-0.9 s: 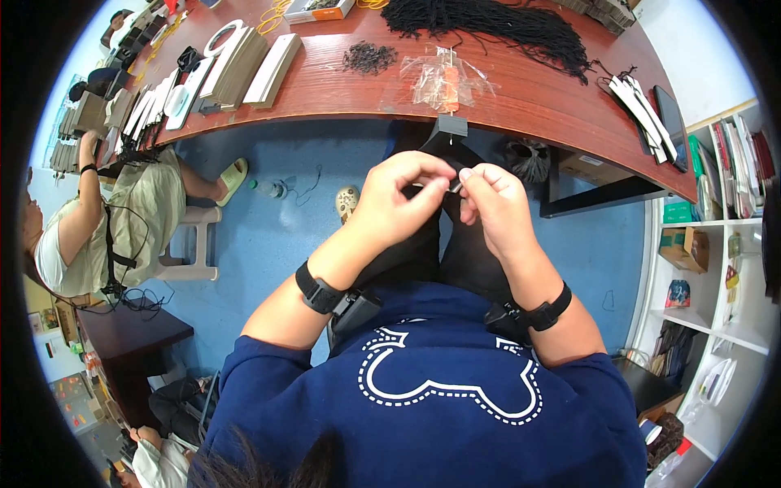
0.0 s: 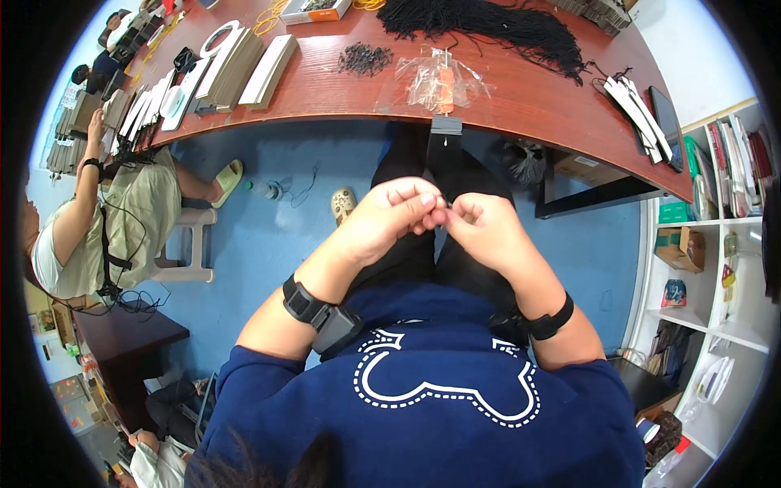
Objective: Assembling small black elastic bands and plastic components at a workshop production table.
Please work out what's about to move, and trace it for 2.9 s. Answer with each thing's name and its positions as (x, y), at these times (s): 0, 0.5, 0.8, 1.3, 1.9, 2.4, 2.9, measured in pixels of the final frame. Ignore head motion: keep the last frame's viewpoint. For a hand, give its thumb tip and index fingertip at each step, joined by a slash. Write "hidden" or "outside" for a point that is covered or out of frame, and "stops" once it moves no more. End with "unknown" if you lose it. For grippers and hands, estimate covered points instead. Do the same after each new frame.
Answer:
white paper tag with black elastic cord: (437, 230) (431, 252) (442, 258) (586, 65) (626, 86) hidden hidden
white paper tag with punched hole: (267, 68) (267, 68) (267, 68) (267, 68) (267, 68) (269, 41) (434, 161)
left hand: (430, 200)/(440, 203) (432, 228)/(426, 228) (430, 189)/(426, 194) (398, 166)/(405, 159) (342, 116)/(349, 116) (267, 67)/(253, 50) (416, 181)/(413, 176)
right hand: (443, 216)/(453, 227) (434, 223)/(433, 224) (438, 235)/(443, 235) (590, 91)/(598, 92) (620, 95)/(642, 95) (638, 112)/(633, 92) (653, 177)/(643, 145)

